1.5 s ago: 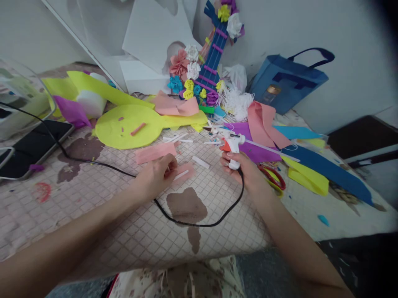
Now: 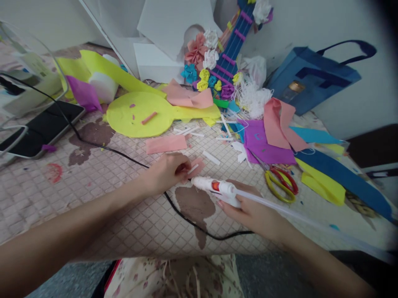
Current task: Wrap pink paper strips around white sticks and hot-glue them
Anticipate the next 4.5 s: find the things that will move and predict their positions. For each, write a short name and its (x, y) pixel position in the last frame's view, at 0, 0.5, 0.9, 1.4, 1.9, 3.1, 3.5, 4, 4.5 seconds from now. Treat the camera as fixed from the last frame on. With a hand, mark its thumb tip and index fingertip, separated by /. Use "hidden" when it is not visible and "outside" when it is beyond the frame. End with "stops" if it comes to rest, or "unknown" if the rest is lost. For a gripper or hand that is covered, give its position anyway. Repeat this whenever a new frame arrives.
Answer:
white hot glue gun: (220, 189) (227, 179) (218, 189) (223, 182) (228, 178) (248, 158) (250, 161) stops
right hand: (220, 201)/(216, 199) (226, 192)/(226, 193) (218, 202)/(216, 201) (222, 196)/(221, 196) (227, 193)/(227, 192) (232, 169)/(232, 172) (199, 167)/(198, 171) (199, 170)/(196, 173) (201, 171)/(194, 172)

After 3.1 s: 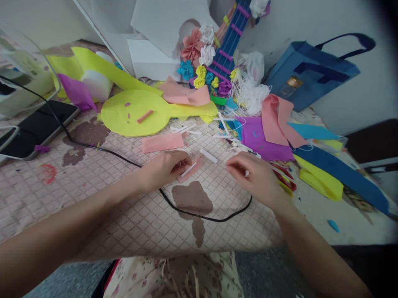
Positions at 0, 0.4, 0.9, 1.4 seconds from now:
right hand: (229, 167)/(228, 170) (195, 166)/(195, 170) (196, 169)/(192, 171) (197, 169)/(191, 170)

